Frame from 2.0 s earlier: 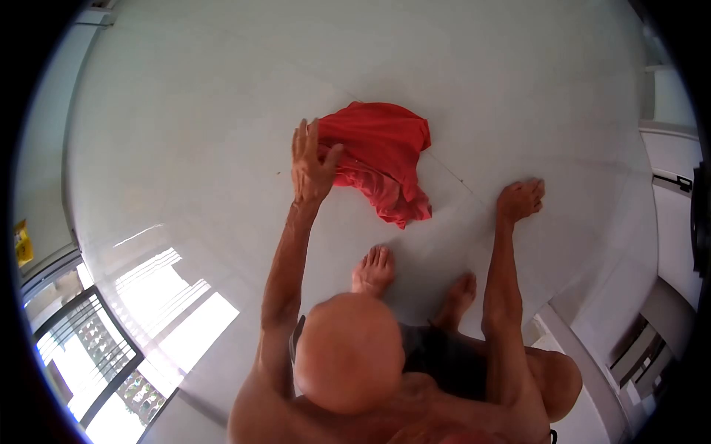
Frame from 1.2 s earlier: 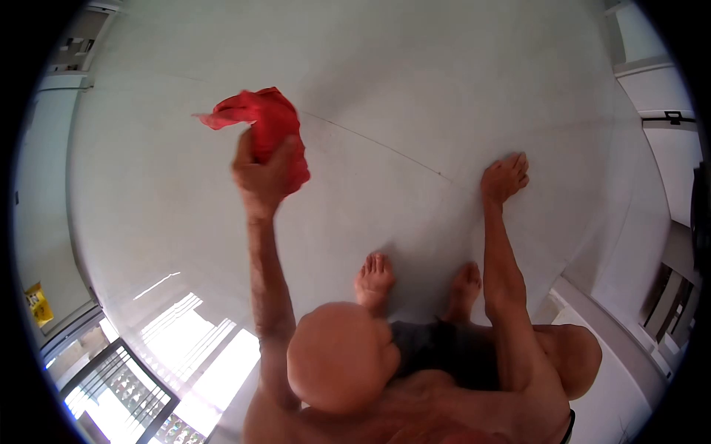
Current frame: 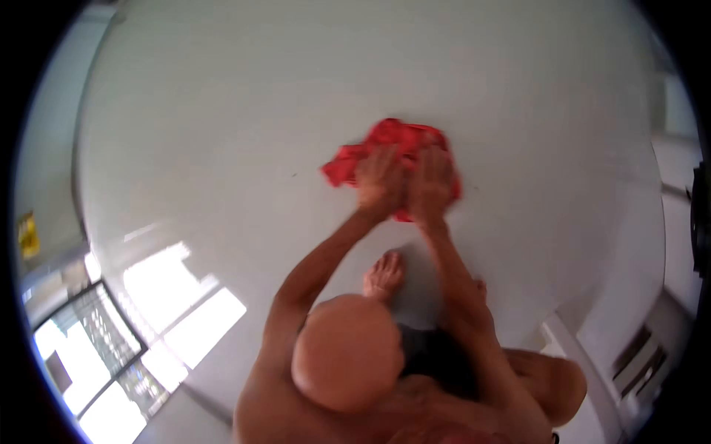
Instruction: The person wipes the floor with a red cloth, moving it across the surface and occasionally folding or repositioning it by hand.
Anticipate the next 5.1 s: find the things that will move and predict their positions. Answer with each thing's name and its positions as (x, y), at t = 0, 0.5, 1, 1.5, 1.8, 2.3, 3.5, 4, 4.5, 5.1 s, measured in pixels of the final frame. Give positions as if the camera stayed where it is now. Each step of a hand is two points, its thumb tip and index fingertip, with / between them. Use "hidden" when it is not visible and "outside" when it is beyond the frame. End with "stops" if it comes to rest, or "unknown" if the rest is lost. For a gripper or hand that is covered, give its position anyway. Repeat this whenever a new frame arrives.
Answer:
red cloth: (402, 164) (407, 177) (297, 191) (470, 173) (481, 204) (447, 171) (457, 181) (514, 182) (546, 277) (469, 140)
left hand: (404, 179)/(404, 165) (407, 197)/(408, 183) (311, 201)/(289, 186) (467, 186)/(472, 168) (476, 219)/(491, 205) (445, 180)/(449, 164) (446, 192)/(457, 168) (509, 193)/(520, 175) (536, 292)/(548, 282) (463, 143)/(461, 119)
right hand: (415, 168)/(428, 150) (417, 185)/(428, 166) (302, 198)/(299, 171) (478, 185)/(497, 169) (483, 220)/(509, 217) (452, 179)/(471, 165) (458, 195)/(476, 172) (522, 199)/(534, 183) (535, 294)/(551, 288) (487, 140)/(490, 127)

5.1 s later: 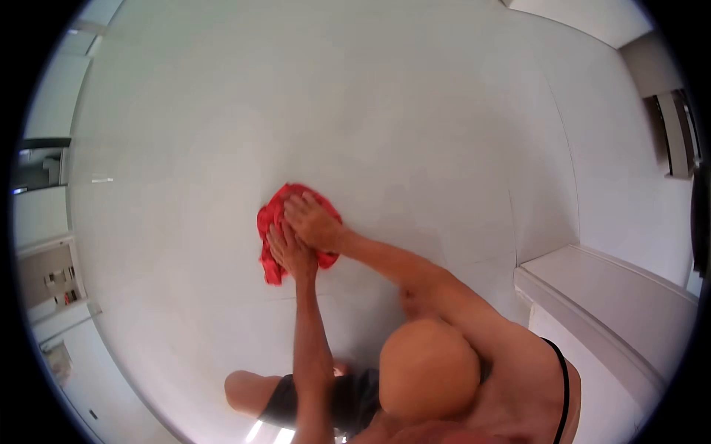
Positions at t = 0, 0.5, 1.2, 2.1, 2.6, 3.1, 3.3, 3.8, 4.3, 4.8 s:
red cloth: (295, 228) (357, 167) (456, 164) (358, 153) (458, 206) (460, 178) (461, 179) (466, 205) (473, 192) (475, 190)
left hand: (300, 228)/(285, 217) (365, 169)/(354, 152) (463, 172)/(466, 154) (365, 161)/(355, 141) (466, 218)/(474, 199) (460, 186)/(467, 165) (461, 187)/(470, 164) (467, 211)/(477, 190) (473, 199)/(480, 176) (473, 204)/(481, 179)
right hand: (298, 220)/(293, 210) (371, 165)/(368, 149) (473, 166)/(479, 150) (370, 152)/(368, 135) (478, 208)/(485, 194) (474, 176)/(478, 162) (475, 174)/(480, 159) (482, 200)/(489, 185) (488, 182)/(492, 165) (486, 180)/(490, 162)

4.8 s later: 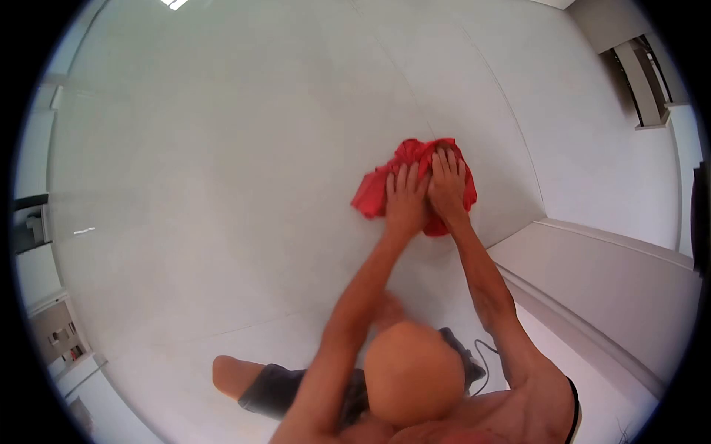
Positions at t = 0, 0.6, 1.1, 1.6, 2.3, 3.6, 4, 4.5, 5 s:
red cloth: (422, 182) (358, 188) (345, 196) (344, 190) (300, 192) (355, 175) (292, 145) (206, 238) (246, 185)
left hand: (423, 197)/(427, 170) (355, 212)/(352, 180) (266, 234)/(264, 217) (362, 201)/(359, 174) (309, 198)/(303, 177) (368, 183)/(370, 165) (300, 150)/(296, 132) (214, 238)/(195, 230) (261, 186)/(245, 171)
right hand: (433, 169)/(435, 150) (360, 175)/(358, 157) (353, 179)/(347, 161) (367, 186)/(357, 161) (310, 191)/(308, 172) (375, 180)/(387, 167) (302, 140)/(305, 125) (203, 239)/(195, 226) (259, 175)/(258, 164)

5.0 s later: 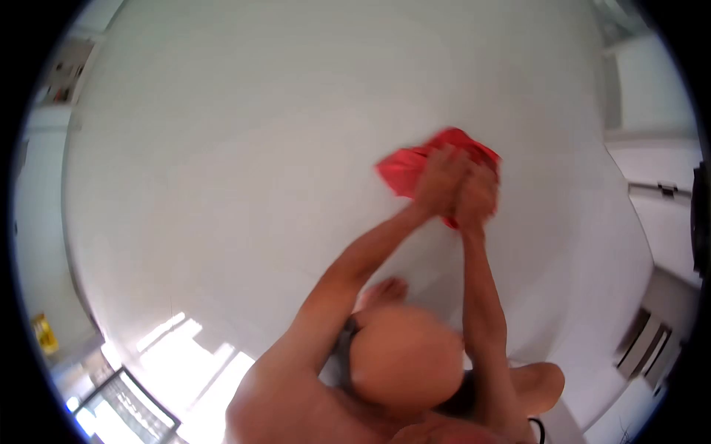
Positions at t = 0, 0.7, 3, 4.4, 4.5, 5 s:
red cloth: (447, 170) (384, 195) (426, 310) (398, 260) (369, 257) (321, 264)
left hand: (462, 189)/(466, 165) (381, 207)/(383, 181) (426, 320)/(435, 304) (393, 267)/(405, 251) (367, 263)/(373, 245) (327, 270)/(331, 254)
right hand: (466, 177)/(470, 166) (386, 194)/(393, 177) (434, 325)/(445, 312) (403, 265)/(414, 254) (371, 262)/(380, 248) (330, 269)/(339, 257)

